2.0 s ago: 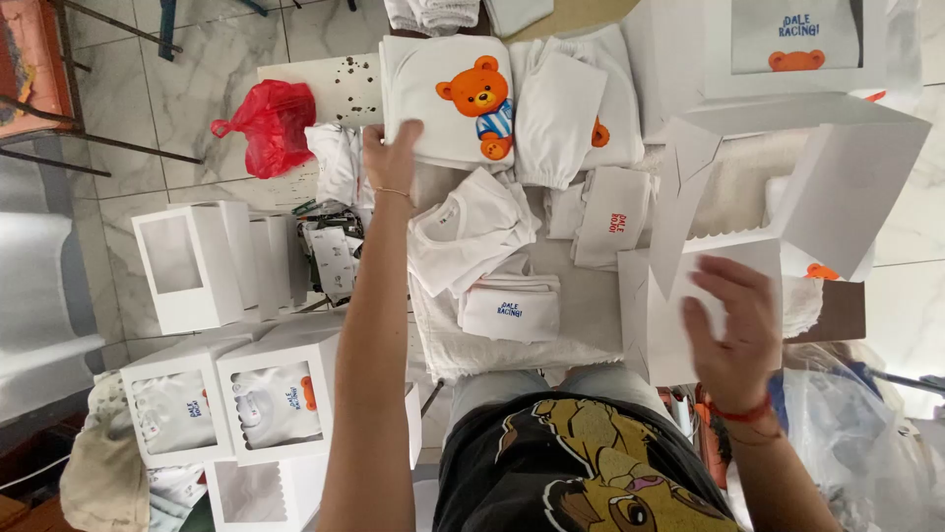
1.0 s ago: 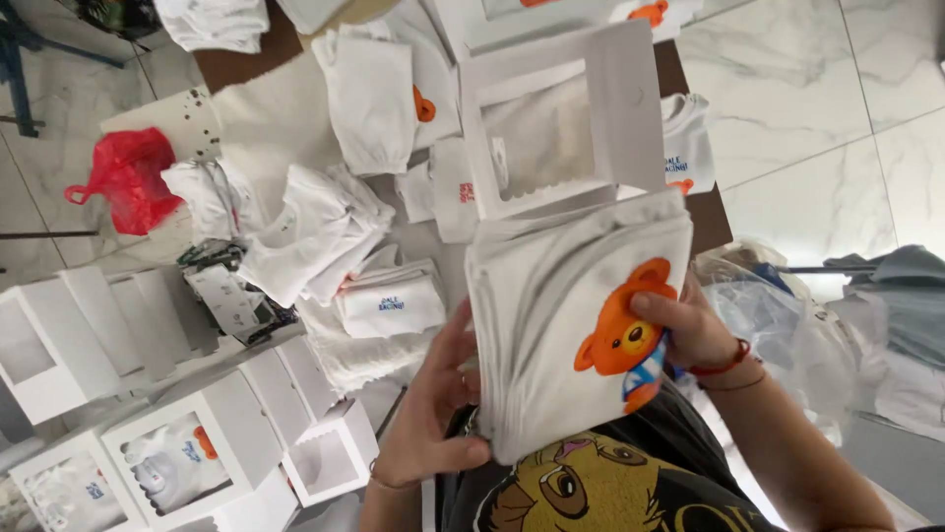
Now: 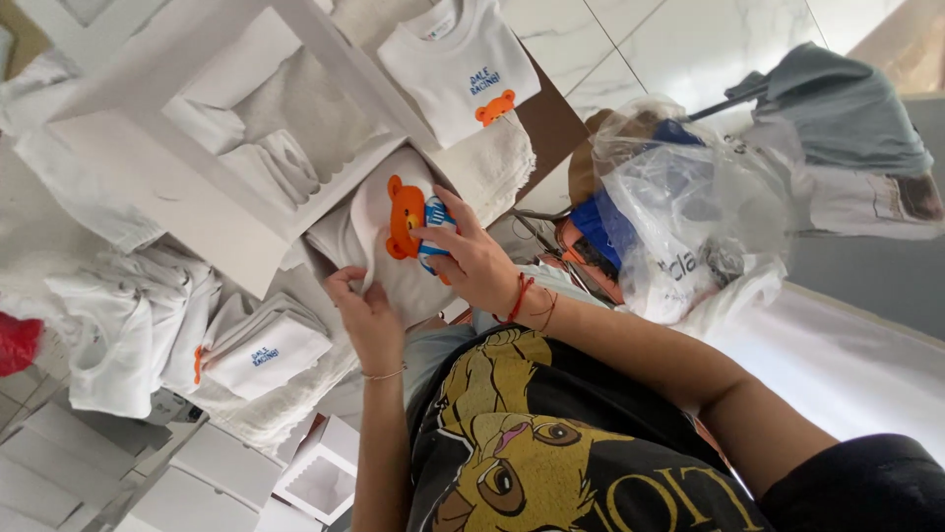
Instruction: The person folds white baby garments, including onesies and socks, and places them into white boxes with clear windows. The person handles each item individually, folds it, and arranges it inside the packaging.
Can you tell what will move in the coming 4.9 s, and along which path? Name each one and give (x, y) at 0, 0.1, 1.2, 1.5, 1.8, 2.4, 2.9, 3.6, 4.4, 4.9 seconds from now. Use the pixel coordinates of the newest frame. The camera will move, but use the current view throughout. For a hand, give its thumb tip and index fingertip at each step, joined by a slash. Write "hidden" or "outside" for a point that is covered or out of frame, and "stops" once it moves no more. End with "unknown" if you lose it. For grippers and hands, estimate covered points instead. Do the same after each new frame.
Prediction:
white gift box with scalloped window lid: (340, 199) (340, 199) (340, 199) (340, 199) (340, 199) (372, 201) (362, 190) stops
stack of white baby hats with red lettering: (281, 166) (281, 166) (281, 166) (281, 166) (281, 166) (281, 166) (281, 166) (281, 166) (290, 182) (293, 289)
left hand: (372, 287)/(361, 275) (364, 294)/(354, 289) (398, 319)/(356, 241) (366, 276)/(344, 239) (363, 281)/(344, 243) (364, 308)/(323, 271) (235, 378)/(235, 370) (140, 346)/(81, 334) (267, 244)/(244, 241) (236, 339)/(228, 340)
right hand: (428, 254)/(412, 232) (436, 248)/(422, 226) (452, 251)/(440, 211) (437, 242)/(401, 206) (445, 277)/(398, 237) (455, 209)/(448, 181) (308, 280)/(282, 285) (221, 366)/(194, 375) (217, 284)/(238, 241) (263, 292)/(281, 264)

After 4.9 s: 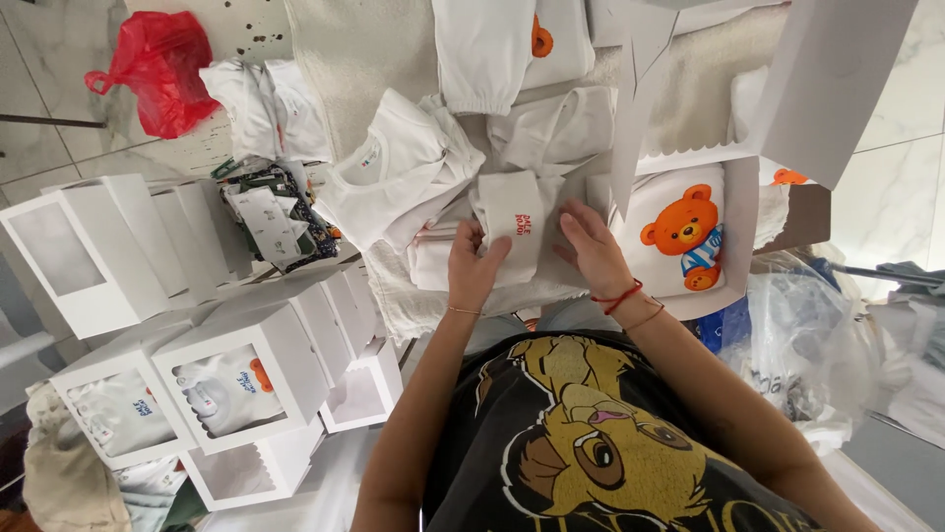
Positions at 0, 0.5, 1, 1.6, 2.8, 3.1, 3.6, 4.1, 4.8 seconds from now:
stack of white baby hats with red lettering: (512, 222) (469, 247) (469, 253) (459, 252) stops
folded white onesie with bear print: (554, 130) (553, 132) (556, 130) (520, 257) (603, 291) (602, 276) (558, 152) (543, 158) (543, 158)
folded white onesie with orange print: (387, 170) (387, 170) (387, 170) (387, 170) (387, 170) (387, 170) (387, 170) (394, 171) (341, 131)
left hand: (507, 240)/(491, 236) (451, 281)/(433, 263) (449, 278)/(420, 247) (456, 256)/(496, 227) (595, 241)/(635, 222) (596, 235)/(633, 214) (534, 168)/(506, 134) (425, 203)/(404, 163) (312, 129)/(326, 132)
right hand: (566, 216)/(571, 200) (548, 161)/(551, 149) (553, 133)/(554, 153) (513, 262)/(520, 227) (792, 298)/(769, 281) (814, 176)/(834, 133) (847, 218)/(849, 189) (613, 265)/(602, 284) (437, 198)/(408, 167)

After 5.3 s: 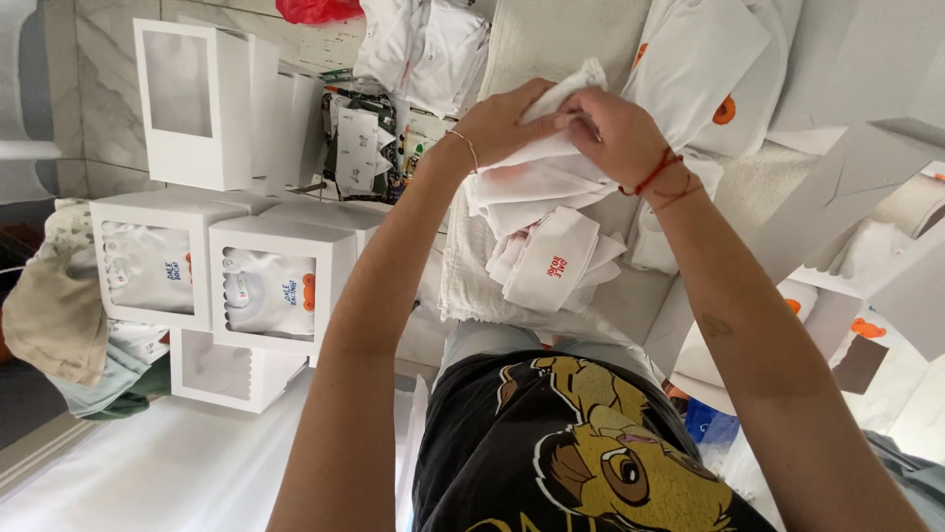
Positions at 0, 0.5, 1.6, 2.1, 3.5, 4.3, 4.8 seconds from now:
folded white onesie with orange print: (554, 103) (510, 86) outside (562, 55) stops
folded white wrap-neck onesie: (546, 155) (556, 92) (643, 157) (792, 392) (741, 318) stops
folded white baby pants: (694, 66) (694, 66) (694, 66) (694, 66) (694, 66) (703, 49) (699, 58)
left hand: (570, 119)/(556, 104) (516, 111)/(536, 74) (571, 22)/outside (696, 293)/(687, 320) (666, 192)/(688, 166) (659, 56)/(657, 72) (662, 46)/(661, 61)
right hand: (571, 122)/(565, 117) (574, 55)/(562, 47) (662, 149)/(652, 128) (793, 359)/(779, 360) (761, 352)/(768, 330) (667, 103)/(682, 121) (717, 86)/(698, 90)

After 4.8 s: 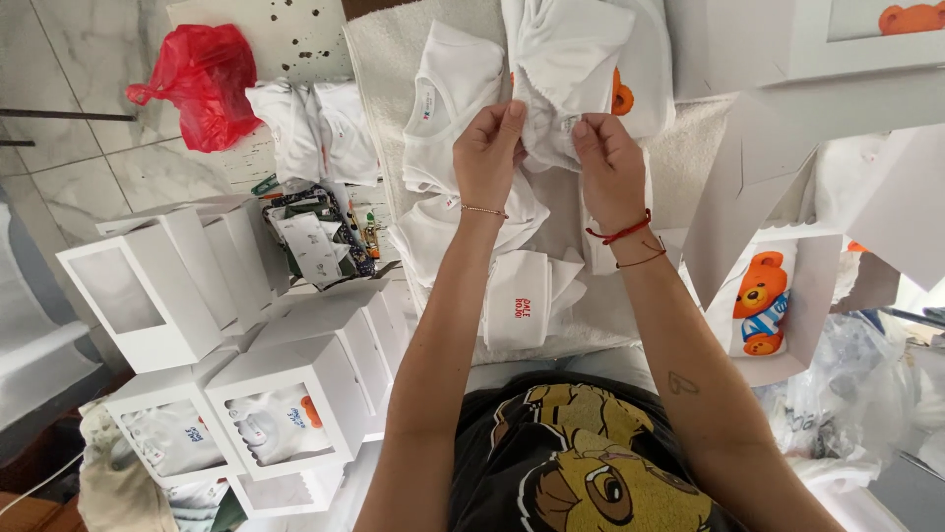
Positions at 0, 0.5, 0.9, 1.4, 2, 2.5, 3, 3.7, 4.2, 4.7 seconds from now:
stack of white baby hats with red lettering: (523, 300) (523, 300) (523, 300) (523, 300) (523, 300) (523, 300) (531, 300) (523, 311) (451, 314) (439, 304)
folded white baby pants: (569, 81) (581, 84) (588, 86) (661, 363) (803, 325) (781, 302) (774, 307) stops
left hand: (518, 102)/(526, 110) (548, 83)/(555, 130) (582, 37)/(562, 3) (676, 406)/(652, 402) (883, 341)/(898, 340) (719, 358)/(737, 352) (542, 337)/(539, 300) (495, 353)/(504, 366) (471, 353)/(464, 352) (470, 365)/(478, 385)
right hand: (585, 124)/(571, 131) (583, 146)/(578, 161) (574, 153)/(580, 179) (643, 381)/(692, 266) (806, 356)/(816, 315) (748, 360)/(762, 315) (631, 370)/(611, 342) (546, 306)/(561, 297) (561, 287)/(557, 271) (553, 344)/(561, 327)

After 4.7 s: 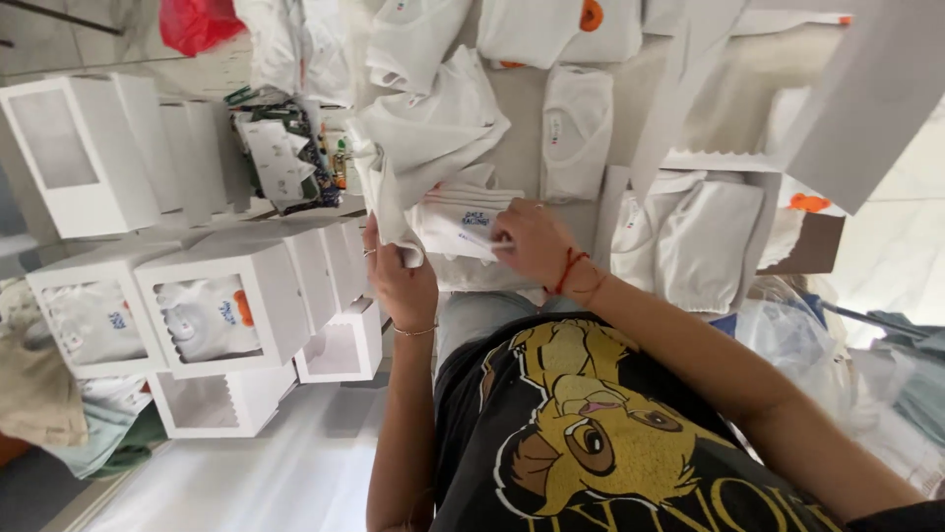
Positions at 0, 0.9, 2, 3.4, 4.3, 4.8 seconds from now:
white gift box with scalloped window lid: (709, 185) (709, 185) (709, 185) (706, 255) (705, 243) (711, 240)
stack of white baby hats with red lettering: (384, 192) (457, 196) stops
white baby hat with blue lettering: (465, 226) (745, 233) hidden hidden hidden hidden
folded white shirt with blue lettering and bear head: (809, 180) (809, 180) (705, 248) (705, 253) (719, 247) (719, 246)
left hand: (401, 239)/(406, 259) (751, 283)/(796, 223) (752, 250)/(681, 202) (635, 275)/(670, 262) (603, 290)/(593, 267) (663, 281)/(622, 231)
right hand: (495, 255)/(503, 237) (923, 230)/(926, 222) (783, 280)/(798, 245) (803, 289)/(796, 280) (742, 332)/(743, 312) (729, 304)/(740, 258)

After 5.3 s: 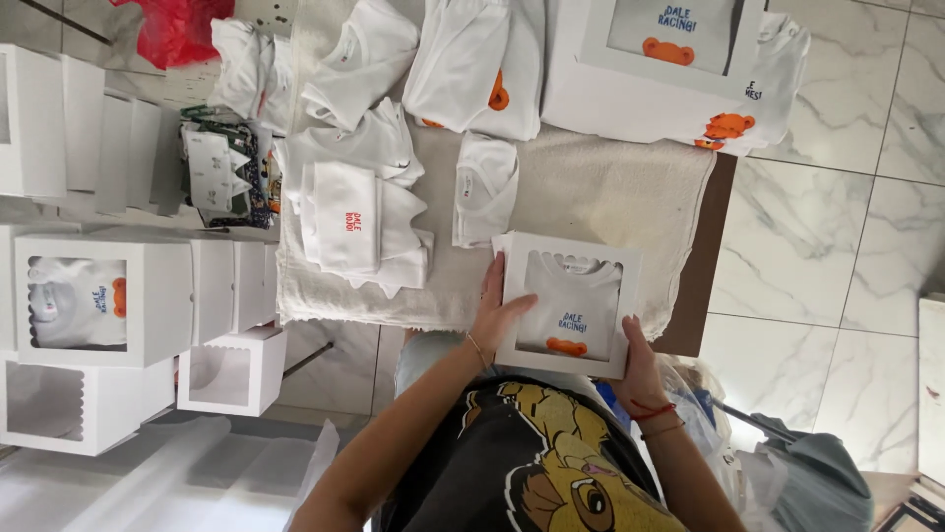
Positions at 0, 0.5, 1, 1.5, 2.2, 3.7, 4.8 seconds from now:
white gift box with scalloped window lid: (567, 303) (697, 194) (700, 16) (711, 11) (685, 43) stops
folded white shirt with blue lettering and bear head: (570, 307) (709, 197) outside outside hidden hidden hidden
empty white box with plain window: (27, 121) (27, 121) (27, 121) (27, 121) (27, 121) (403, 315) (553, 262)
left hand: (536, 296)/(497, 253) (622, 164)/(577, 97) outside outside (418, 279)/(424, 270) (295, 300)/(300, 231) (540, 267)/(519, 223)
right hand: (627, 316)/(617, 309) (785, 241)/(763, 239) (799, 3)/outside (794, 4)/outside (485, 242)/(484, 228) (397, 269)/(411, 241) (576, 274)/(574, 233)

